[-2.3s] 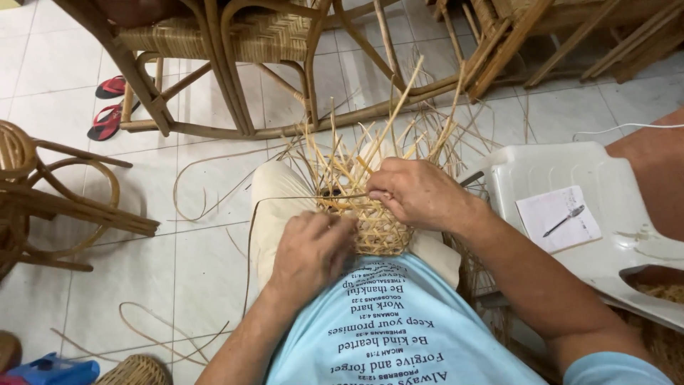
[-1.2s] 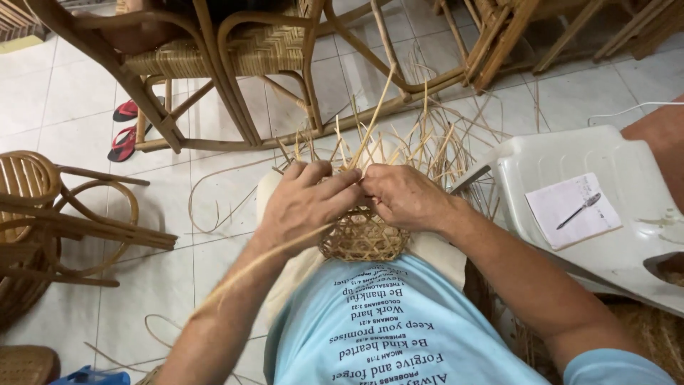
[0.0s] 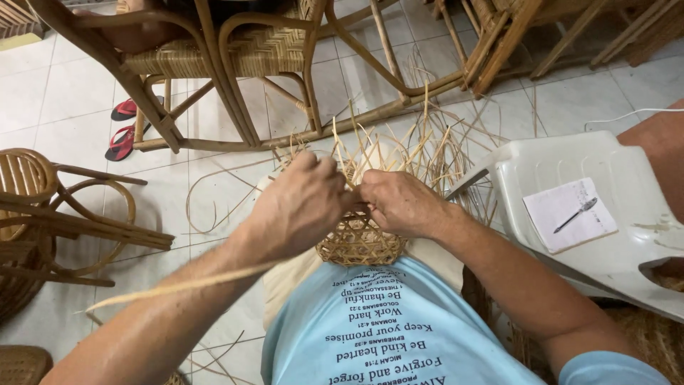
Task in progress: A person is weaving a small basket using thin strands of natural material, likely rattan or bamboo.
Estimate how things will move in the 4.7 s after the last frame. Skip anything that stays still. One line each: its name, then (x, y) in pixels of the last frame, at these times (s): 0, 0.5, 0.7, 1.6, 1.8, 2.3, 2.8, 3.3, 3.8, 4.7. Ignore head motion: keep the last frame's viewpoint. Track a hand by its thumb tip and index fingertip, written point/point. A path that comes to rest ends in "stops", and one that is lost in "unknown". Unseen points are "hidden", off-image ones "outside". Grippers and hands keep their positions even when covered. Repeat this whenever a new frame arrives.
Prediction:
long thin weaving strand: (198, 281) (271, 229) (252, 219) hidden hidden hidden (231, 272) (245, 249) (249, 243) (254, 233)
left hand: (324, 211)/(325, 208) (328, 240)/(329, 226) (340, 232)/(345, 222) (347, 209)/(348, 200) (342, 205)/(343, 198) (350, 205)/(350, 199) (348, 210)/(356, 203) (350, 205)/(351, 209) (346, 207)/(352, 200) (350, 205)/(348, 202)
right hand: (366, 203)/(373, 209) (354, 205)/(357, 209) (360, 206)/(355, 211) (370, 205)/(375, 206) (371, 202)/(375, 204) (369, 202)/(373, 206) (369, 200)/(372, 203) (362, 211)/(356, 181) (365, 182)/(364, 176) (365, 183)/(362, 175)

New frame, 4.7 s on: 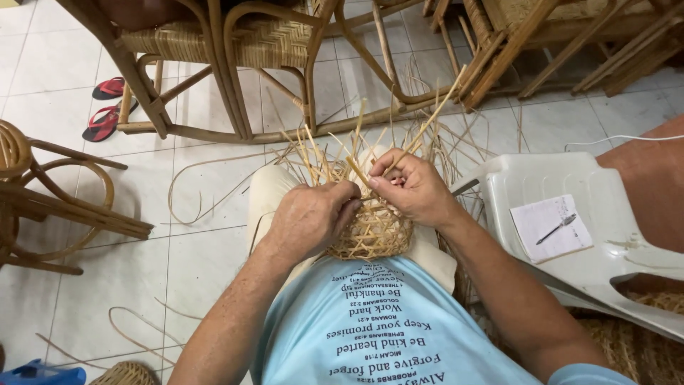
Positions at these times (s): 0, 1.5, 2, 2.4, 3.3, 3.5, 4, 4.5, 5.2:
long thin weaving strand: (258, 225) (245, 273) (236, 241) (252, 292) (350, 191) hidden hidden hidden hidden
left hand: (356, 203)/(354, 199) (327, 217)/(339, 194) (325, 201)/(320, 195) (330, 228)/(324, 220) (366, 197)/(352, 159) (366, 214)/(370, 192) (360, 202)/(359, 198) (365, 196)/(364, 198) (363, 205)/(361, 197)
right hand: (372, 182)/(370, 174) (363, 199)/(364, 203) (362, 202)/(366, 204) (367, 203)/(365, 206) (396, 196)/(397, 201) (388, 198)/(387, 210) (376, 200)/(382, 208) (375, 199)/(380, 207) (373, 195)/(372, 199)

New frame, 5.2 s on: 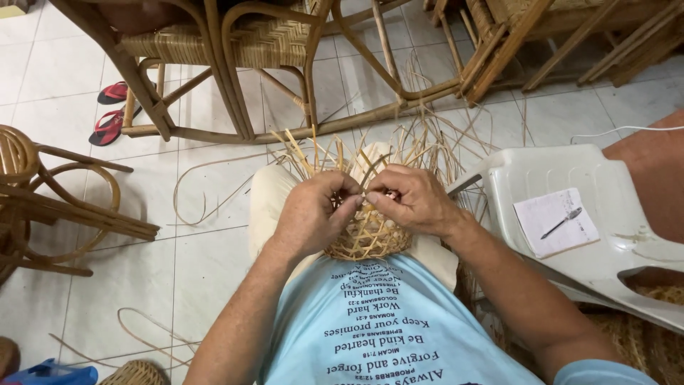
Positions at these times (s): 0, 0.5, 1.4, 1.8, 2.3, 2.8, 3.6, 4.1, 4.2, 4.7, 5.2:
long thin weaving strand: hidden hidden hidden hidden hidden hidden hidden (337, 198) (340, 198) (329, 200) (263, 273)
left hand: (359, 202)/(357, 194) (351, 203)/(365, 196) (353, 199)/(360, 192) (354, 202)/(357, 196) (349, 206)/(349, 202) (346, 199)/(350, 193) (343, 201)/(347, 186) (328, 215)/(329, 197) (326, 222)/(324, 206) (322, 229)/(326, 207) (346, 198)/(351, 190)
right hand: (370, 192)/(369, 196) (373, 187)/(372, 195) (373, 205)/(366, 191) (372, 196)/(355, 186) (368, 195)/(359, 189) (371, 196)/(355, 195) (356, 197)/(351, 198) (360, 192)/(352, 191) (359, 193)/(351, 192) (359, 192)/(350, 191) (364, 199)/(360, 201)

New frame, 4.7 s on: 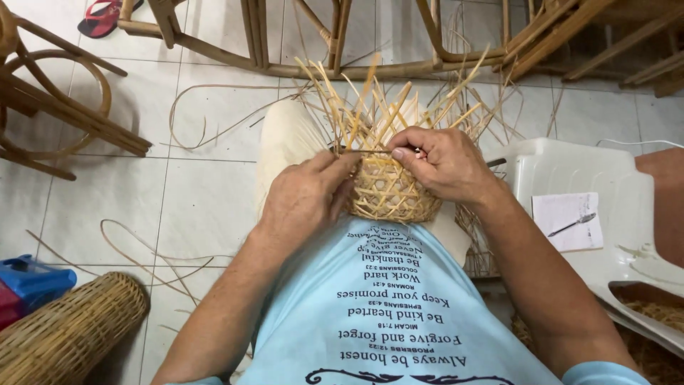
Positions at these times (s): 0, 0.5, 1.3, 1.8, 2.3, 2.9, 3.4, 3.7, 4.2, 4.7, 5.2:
long thin weaving strand: (363, 151) (275, 216) (214, 208) (272, 219) (386, 158) (264, 179) (271, 201) (275, 214) (281, 234) hidden hidden
left hand: (351, 182)/(359, 158) (384, 152)/(391, 145) (383, 143)/(367, 137) (361, 185)/(355, 183) (379, 132)/(385, 110) (390, 168)/(391, 168) (375, 174)/(375, 167) (381, 157)/(379, 161) (381, 173)/(385, 169) (375, 166)/(384, 160) (377, 169)/(378, 167)
right hand: (396, 149)/(387, 145) (399, 157)/(393, 159) (394, 160)/(401, 164) (394, 155)/(385, 156) (400, 166)/(395, 161) (397, 171)/(397, 172) (391, 163)/(390, 166) (390, 166)/(392, 169) (392, 162)/(393, 171) (401, 159)/(395, 161) (403, 166)/(391, 161)

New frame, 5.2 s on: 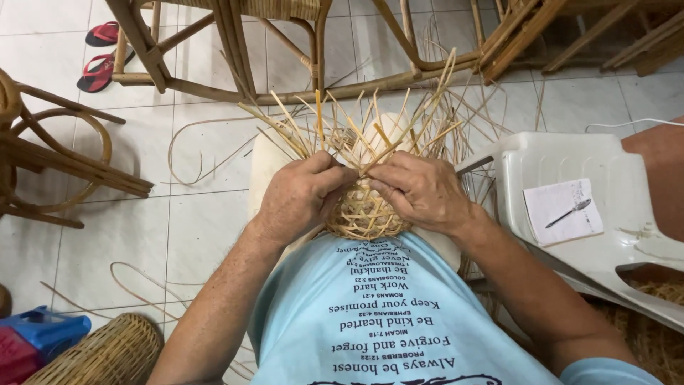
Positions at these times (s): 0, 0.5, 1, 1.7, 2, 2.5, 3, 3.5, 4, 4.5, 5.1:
long thin weaving strand: hidden hidden hidden hidden hidden hidden (339, 166) (272, 230) (195, 222) (203, 279) (347, 209)
left hand: (352, 182)/(353, 181) (348, 175)/(348, 179) (345, 173)/(341, 165) (353, 177)/(349, 158) (356, 177)/(352, 155) (355, 181)/(359, 149) (358, 214)/(366, 200) (357, 178)/(373, 164) (335, 160)/(328, 155) (346, 188)/(345, 180) (340, 241)/(336, 222)
right hand: (376, 177)/(365, 173) (424, 159)/(414, 146) (373, 169)/(360, 159) (391, 176)/(375, 138) (388, 167)/(364, 152) (365, 177)/(368, 180) (372, 165)/(374, 176) (373, 171)/(375, 179) (387, 175)/(388, 179) (375, 173)/(371, 181) (375, 173)/(379, 184)

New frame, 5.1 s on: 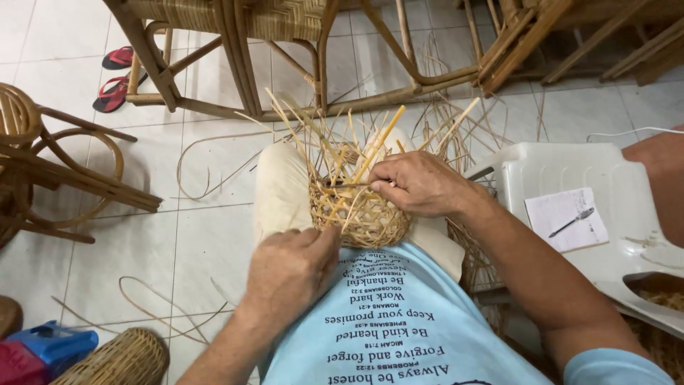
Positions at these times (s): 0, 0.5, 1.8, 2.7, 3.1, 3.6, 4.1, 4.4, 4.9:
small unfinished woven basket: (359, 206) (375, 208) (362, 208) (365, 208) (362, 208) (365, 209) (367, 210) (368, 205) (368, 212)
long thin weaving strand: (347, 218) hidden (292, 252) (273, 278) hidden hidden hidden (345, 181) (275, 288)
left hand: (341, 249)/(336, 230) (365, 200)/(370, 185) (354, 189)/(361, 180) (352, 184)/(358, 175) (341, 190)/(355, 177) (347, 193)/(359, 182) (346, 186)/(351, 178) (348, 228)/(349, 213) (351, 195)/(372, 173)
right hand: (374, 184)/(379, 195) (377, 186)/(383, 194) (369, 178)/(377, 190) (370, 185)/(375, 187) (381, 194)/(375, 174) (386, 180)/(359, 121) (364, 189)/(364, 190) (365, 186)/(364, 189) (379, 191)/(380, 198)

